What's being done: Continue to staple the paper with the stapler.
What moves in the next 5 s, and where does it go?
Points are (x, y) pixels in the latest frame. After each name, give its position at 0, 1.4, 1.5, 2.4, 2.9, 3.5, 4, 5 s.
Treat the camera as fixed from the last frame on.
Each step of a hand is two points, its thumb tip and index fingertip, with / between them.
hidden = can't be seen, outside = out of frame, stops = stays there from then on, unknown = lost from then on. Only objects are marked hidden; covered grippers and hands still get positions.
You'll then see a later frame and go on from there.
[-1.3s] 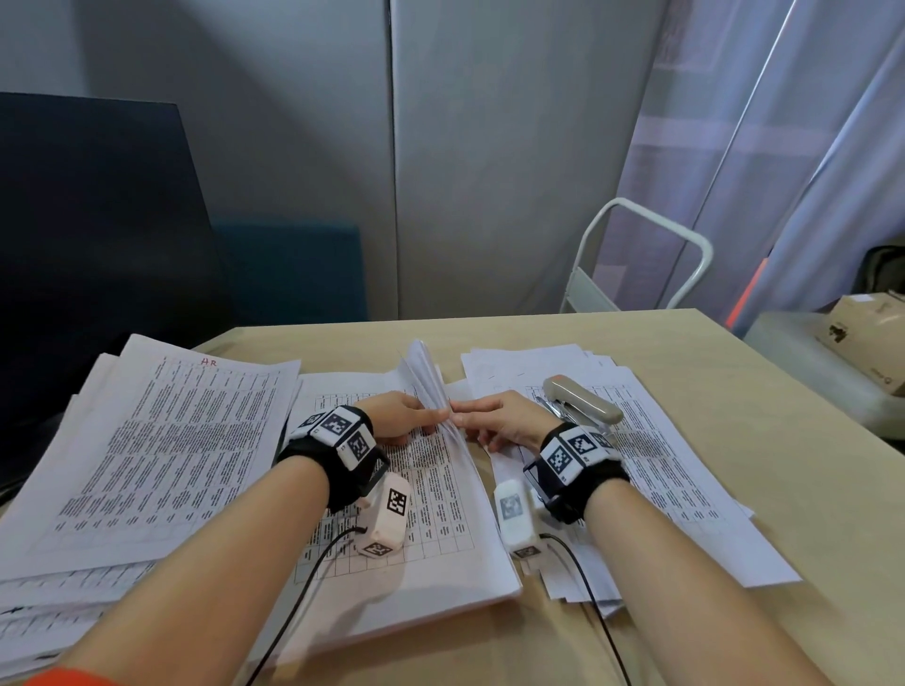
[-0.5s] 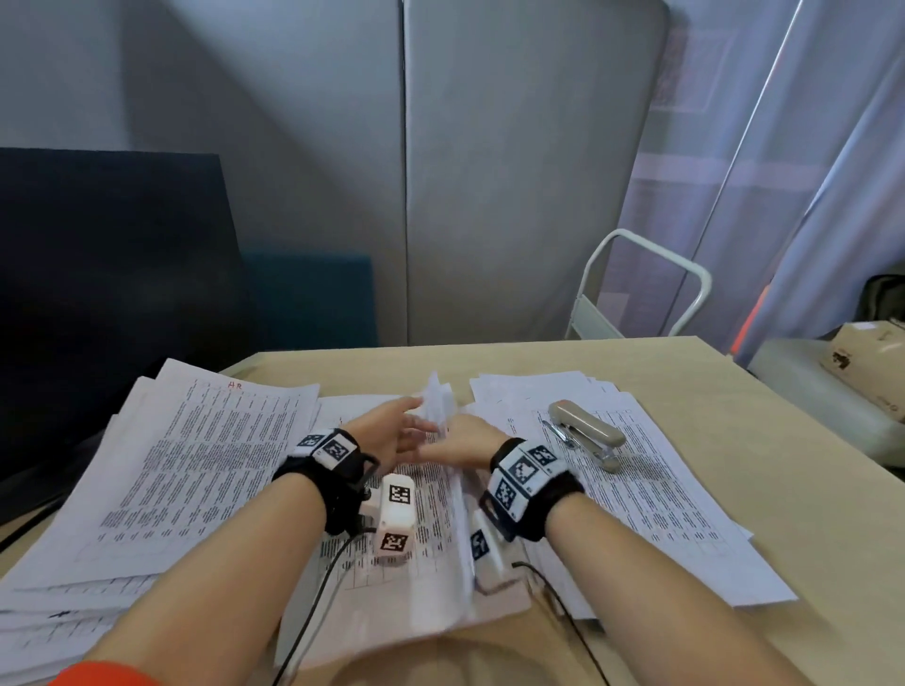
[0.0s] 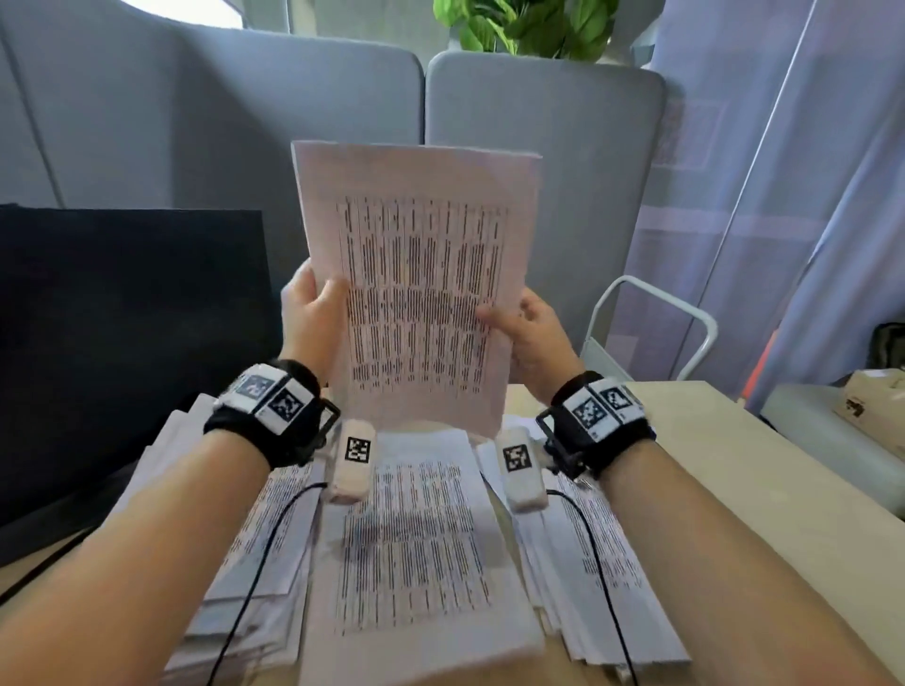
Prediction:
set of printed sheets: (417, 290) (421, 512) (422, 515) (415, 514) (415, 516) (416, 514) (426, 524) (423, 350)
left hand: (339, 285)/(352, 268) (459, 466)/(455, 456) (449, 473)/(461, 467) (463, 480)/(461, 474) (482, 471)/(459, 480) (477, 479)/(465, 485) (441, 460)/(446, 473) (348, 334)/(362, 314)
right hand: (478, 309)/(479, 292) (489, 482)/(468, 461) (485, 485)/(471, 455) (492, 485)/(484, 461) (495, 485)/(471, 465) (500, 492)/(472, 468) (483, 464)/(473, 461) (459, 351)/(468, 331)

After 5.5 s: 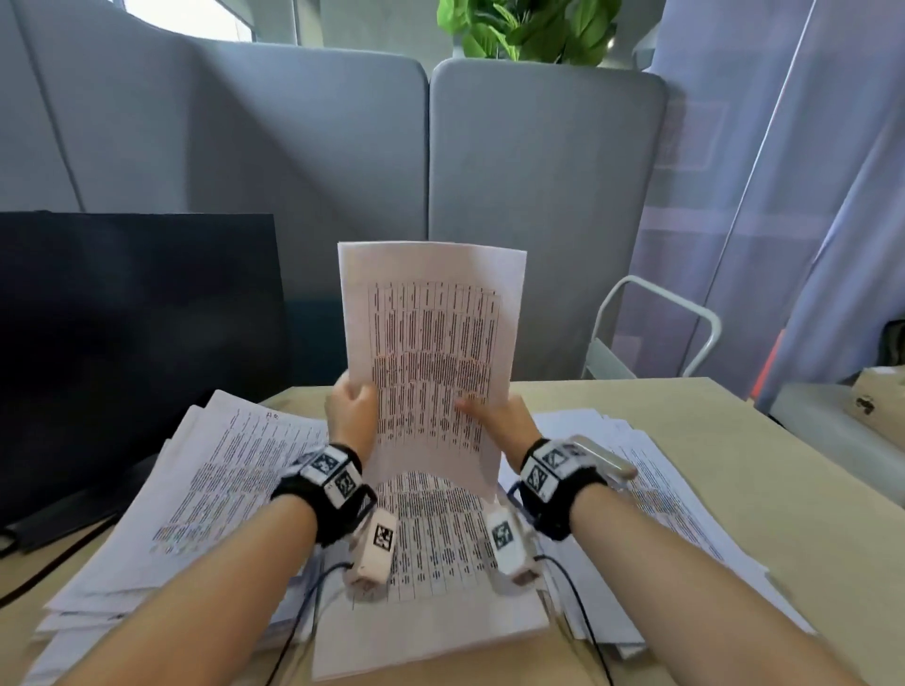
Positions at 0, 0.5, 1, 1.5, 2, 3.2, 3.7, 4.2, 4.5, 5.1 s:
beige metal stapler: (605, 460) (605, 460) (597, 409) (634, 162) (672, 146) (609, 474) stops
set of printed sheets: (430, 365) (436, 361) (477, 387) (556, 365) (599, 386) (609, 500) stops
set of printed sheets: (428, 559) (428, 559) (428, 559) (428, 559) (428, 559) (441, 540) stops
left hand: (370, 385)/(383, 376) (374, 397)/(385, 409) (413, 396)/(422, 411) (489, 353)/(496, 376) (522, 378)/(535, 391) (456, 442)/(446, 469) (448, 449)/(442, 473) (446, 448)/(445, 468) (447, 447)/(445, 470) (448, 445)/(445, 477)
right hand: (450, 399)/(458, 399) (463, 439)/(467, 433) (581, 393)/(602, 424) (599, 162)/(608, 165) (662, 118)/(654, 138) (472, 476)/(445, 461) (462, 475)/(453, 457) stops

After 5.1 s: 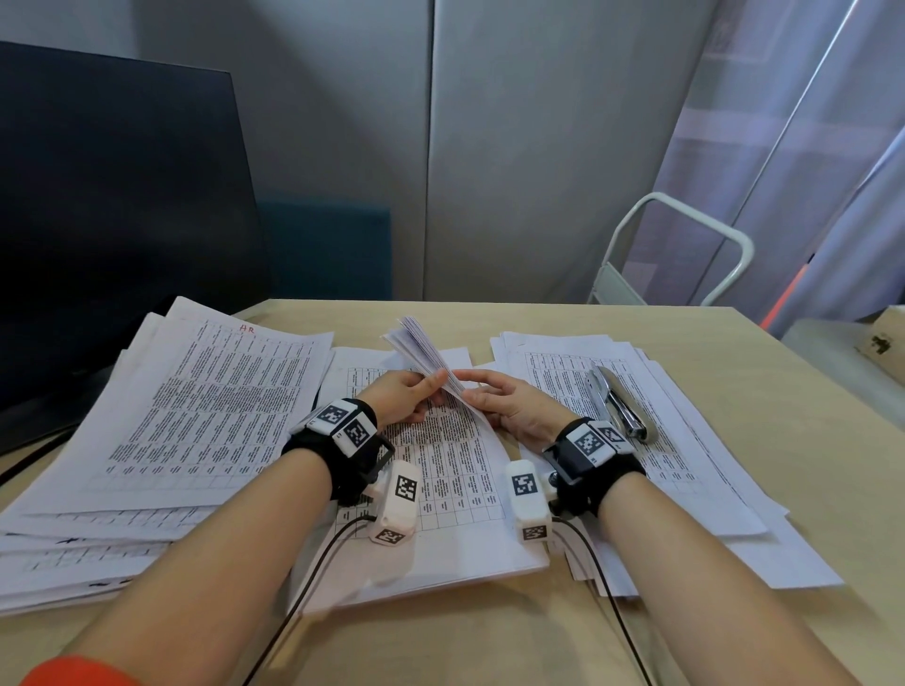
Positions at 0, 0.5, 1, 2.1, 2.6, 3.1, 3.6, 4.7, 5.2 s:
beige metal stapler: (622, 405) (622, 405) (622, 405) (610, 381) (766, 71) outside (616, 250) (611, 390) (611, 390)
set of printed sheets: (424, 474) (424, 471) (431, 464) (448, 265) (521, 314) (572, 338) (623, 415) (656, 445) (656, 445)
set of printed sheets: hidden hidden hidden (416, 513) (416, 513) (416, 513) (416, 513) (438, 467) (431, 464)
left hand: (444, 366)/(439, 400) (444, 368)/(438, 403) (426, 371)/(427, 376) (351, 275)/(355, 285) (436, 273)/(429, 287) (508, 265)/(501, 283) (551, 386)/(558, 386) (487, 388)/(451, 397) (496, 397)/(462, 414)
right hand: (462, 395)/(451, 377) (464, 392)/(452, 375) (437, 376)/(468, 345) (588, 409)/(600, 387) (696, 80)/(728, 75) outside/(661, 50) (604, 209)/(610, 250) (489, 390)/(482, 382) (465, 393)/(471, 400)

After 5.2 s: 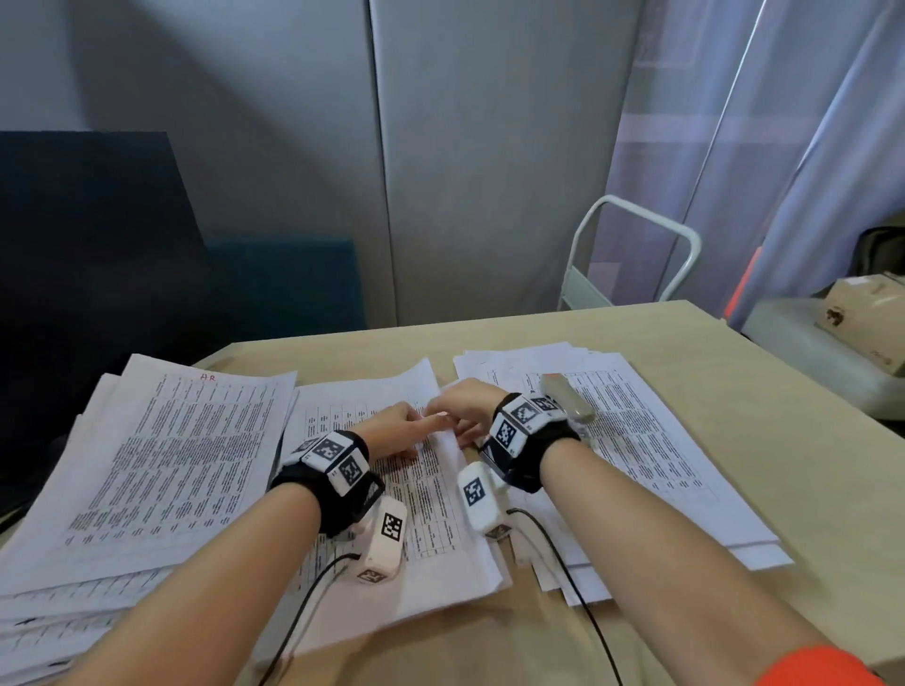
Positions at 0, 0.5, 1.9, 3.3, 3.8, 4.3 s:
beige metal stapler: (567, 397) hidden (578, 35) (534, 393) stops
set of printed sheets: (389, 495) (338, 271) (474, 350) (557, 452) stops
set of printed sheets: hidden (350, 548) (350, 548) (396, 499) stops
left hand: (456, 418)/(425, 439) (283, 247)/(305, 234) (441, 272)/(454, 288) (466, 425)/(407, 411) (437, 432)/(397, 401) (458, 419)/(415, 401)
right hand: (427, 417)/(434, 423) (440, 255)/(431, 240) (551, 20)/(534, 74) (447, 422)/(442, 389) (442, 409)/(437, 388) (450, 412)/(444, 398)

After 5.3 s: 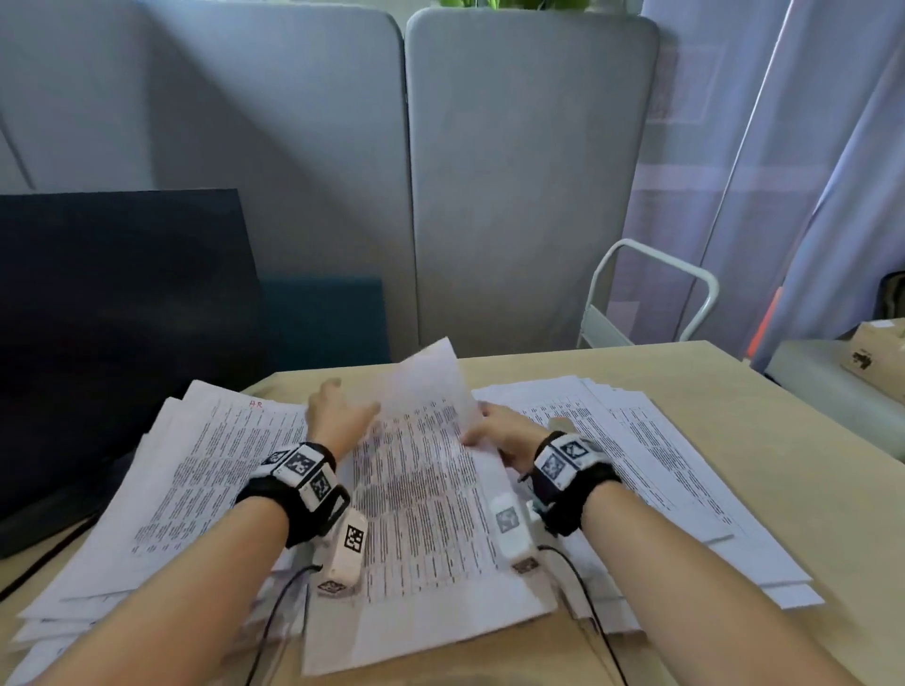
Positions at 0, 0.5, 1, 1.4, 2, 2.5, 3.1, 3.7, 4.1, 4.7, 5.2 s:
beige metal stapler: (561, 426) (562, 433) (564, 440) (675, 181) (632, 117) (656, 137) (602, 318) (570, 428) (570, 428) (563, 431) (557, 433)
set of printed sheets: (421, 481) (405, 323) (431, 361) (483, 361) (535, 373) (606, 405) (593, 487) stops
set of printed sheets: hidden (416, 553) (416, 553) (416, 553) (416, 553) (416, 553) (416, 553) (439, 522) (437, 525) (404, 273) (414, 351)
left hand: (380, 405)/(344, 387) (333, 304)/(348, 288) (371, 309)/(389, 305) (423, 300)/(439, 304) (468, 297)/(486, 295) (519, 353)/(533, 348) (484, 454)/(430, 433) (483, 453)/(440, 448) (479, 466)/(431, 437) (335, 300)/(353, 295) (352, 353)/(370, 343)
right hand: (467, 445)/(454, 429) (454, 306)/(451, 316) (559, 422)/(572, 440) (648, 171)/(666, 166) (601, 106)/(602, 114) (659, 86)/(627, 133) (523, 404)/(541, 408) (488, 432)/(480, 435) (439, 442)/(465, 452) (460, 287)/(456, 279) (546, 436)/(566, 435)

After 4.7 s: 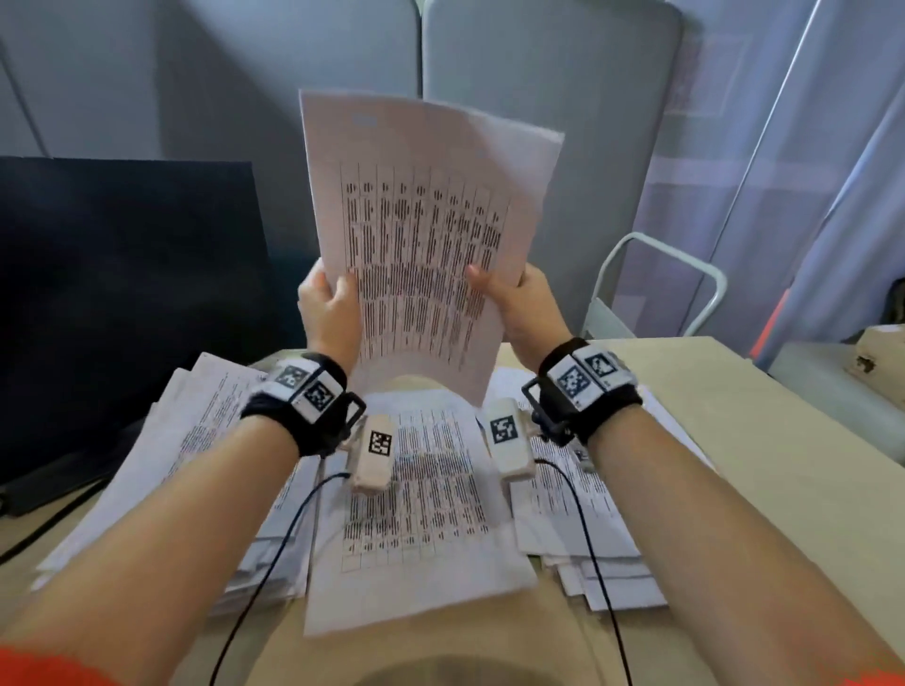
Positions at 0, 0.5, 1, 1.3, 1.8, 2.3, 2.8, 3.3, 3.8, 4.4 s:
beige metal stapler: (564, 418) (558, 420) (658, 149) (589, 118) (618, 135) (630, 154) (478, 319) (347, 387) (265, 401) (209, 416)
set of printed sheets: (421, 248) (424, 328) (499, 363) (523, 364) (569, 394) (561, 399) (439, 453) (445, 494) stops
left hand: (346, 278)/(365, 274) (360, 331)/(379, 322) (436, 332)/(455, 331) (473, 318)/(494, 322) (517, 348)/(540, 341) (499, 362)/(515, 355) (370, 440)/(377, 436) (318, 356)/(351, 367) (252, 376)/(291, 407) (199, 373)/(232, 392)
right hand: (470, 269)/(467, 261) (547, 422)/(566, 423) (622, 150)/(646, 141) (566, 104)/(563, 127) (600, 114)/(586, 164) (624, 120)/(603, 152) (458, 290)/(473, 313) (330, 389)/(332, 377) (284, 326)/(294, 340) (242, 375)/(251, 378)

